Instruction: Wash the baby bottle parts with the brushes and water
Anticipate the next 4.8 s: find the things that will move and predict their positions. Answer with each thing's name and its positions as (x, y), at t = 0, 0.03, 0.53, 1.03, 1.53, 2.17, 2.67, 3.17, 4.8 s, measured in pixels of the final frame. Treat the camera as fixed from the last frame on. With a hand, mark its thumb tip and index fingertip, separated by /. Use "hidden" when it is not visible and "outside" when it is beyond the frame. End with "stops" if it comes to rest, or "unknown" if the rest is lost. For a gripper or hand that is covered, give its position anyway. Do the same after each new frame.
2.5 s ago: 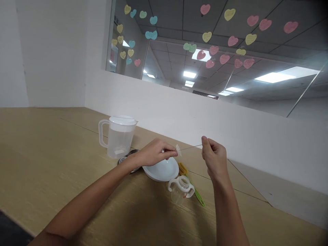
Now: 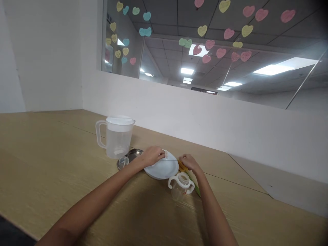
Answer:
clear weighted straw with disc: (166, 155) (166, 155) (165, 160) (162, 166) (168, 163) (173, 146) (187, 144) (206, 154) (191, 161)
left hand: (166, 156)/(162, 159) (165, 157)/(162, 160) (165, 160)/(162, 162) (163, 166)/(163, 161) (167, 164)/(167, 166) (175, 150)/(171, 152) (187, 153)/(186, 151) unknown
right hand: (180, 159)/(182, 162) (180, 159)/(182, 162) (187, 152)/(186, 154) (193, 146)/(192, 149) (191, 145)/(189, 148) (172, 144)/(173, 139) (185, 145)/(184, 138) (204, 145)/(206, 140) (190, 157)/(189, 152)

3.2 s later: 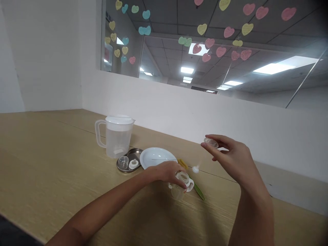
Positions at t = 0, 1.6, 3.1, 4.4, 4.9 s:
clear weighted straw with disc: (205, 152) (191, 160) (181, 184) stops
right hand: (203, 144)/(205, 139) (189, 156)/(189, 151) (181, 178)/(186, 173) (183, 165)/(188, 159) (184, 165)/(187, 160)

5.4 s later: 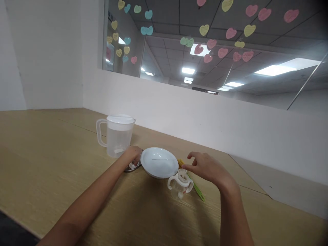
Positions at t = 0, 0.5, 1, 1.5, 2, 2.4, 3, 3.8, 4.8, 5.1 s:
white bottle collar with nipple: (133, 165) (133, 165) (134, 164) (134, 162) (145, 150) (172, 153) (180, 148) (184, 144) (180, 142) (180, 145)
left hand: (135, 167)/(139, 161) (135, 168)/(139, 162) (134, 164)/(137, 161) (134, 161)/(137, 160) (145, 148)/(146, 148) (174, 148)/(175, 145) (177, 144)/(175, 131) (188, 152)/(189, 139) (183, 149)/(183, 137) (183, 151)/(181, 142)
right hand: (184, 165)/(188, 160) (185, 165)/(187, 161) (185, 165)/(188, 161) (185, 165)/(188, 160) (182, 157)/(184, 152) (172, 146)/(169, 141) (175, 146)/(174, 147) (192, 139)/(188, 141) (184, 136)/(182, 141) (180, 134)/(183, 144)

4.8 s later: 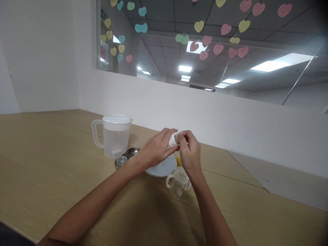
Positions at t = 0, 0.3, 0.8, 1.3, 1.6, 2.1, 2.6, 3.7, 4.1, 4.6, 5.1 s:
white bottle collar with nipple: (174, 140) (175, 143) (174, 146) (171, 147) (170, 143) (173, 138) (179, 140) (190, 161) (190, 166) (190, 168) (189, 169)
left hand: (179, 147)/(180, 135) (179, 149)/(177, 140) (179, 149)/(175, 141) (176, 150)/(173, 142) (175, 147)/(174, 136) (174, 145)/(181, 134) (182, 150)/(186, 136) (190, 186)/(186, 169) (189, 188)/(184, 175) (189, 178)/(188, 173) (188, 177)/(186, 172)
right hand: (180, 133)/(178, 139) (176, 132)/(179, 142) (178, 134)/(183, 144) (175, 135)/(176, 143) (173, 135)/(171, 142) (176, 143)/(175, 136) (182, 138)/(180, 137) (191, 158)/(191, 159) (191, 165)/(189, 165) stops

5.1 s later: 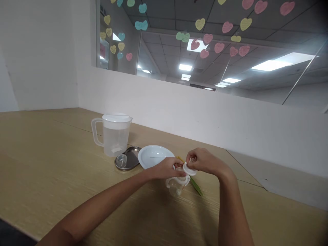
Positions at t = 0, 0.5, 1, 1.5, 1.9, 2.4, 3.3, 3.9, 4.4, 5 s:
white bottle collar with nipple: (190, 168) (188, 170) (187, 171) (185, 171) (184, 172) (183, 173) stops
left hand: (189, 176)/(187, 171) (187, 182)/(187, 159) (188, 182)/(187, 168) (188, 187)/(185, 172) (187, 186)/(187, 174) (186, 186)/(187, 168) (187, 187)/(188, 162) (188, 187)/(188, 166) (186, 186)/(187, 166) (186, 185)/(186, 168)
right hand: (191, 166)/(189, 166) (190, 168)/(187, 169) (189, 168)/(185, 171) (188, 168)/(182, 170) (186, 171)/(183, 170) (183, 165)/(184, 170) (180, 168)/(188, 173) (179, 166)/(183, 172) (180, 165)/(182, 168) (182, 164)/(182, 166)

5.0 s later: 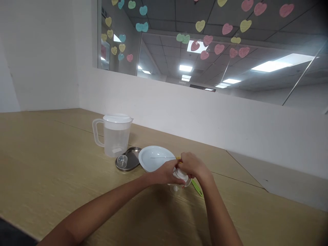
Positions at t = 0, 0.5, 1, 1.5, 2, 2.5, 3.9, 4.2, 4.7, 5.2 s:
clear dome bottle cap: (122, 161) (122, 161) (122, 161) (122, 161) (122, 161) (122, 161) (165, 148) (185, 151) (183, 161) (181, 164)
left hand: (186, 185)/(186, 169) (185, 186)/(187, 165) (187, 186)/(186, 167) (187, 183)/(185, 167) (186, 183)/(184, 168) (186, 182)/(187, 164) (168, 152)/(173, 135) (179, 153)/(179, 137) (181, 184)/(184, 159) (181, 182)/(181, 163)
right hand: (182, 165)/(182, 167) (180, 170)/(181, 163) (180, 170)/(180, 164) (177, 167)/(180, 168) (179, 169)/(178, 166) (177, 167)/(181, 172) (165, 157)/(165, 146) (186, 160)/(183, 149) (188, 168)/(181, 158) (185, 172)/(178, 163)

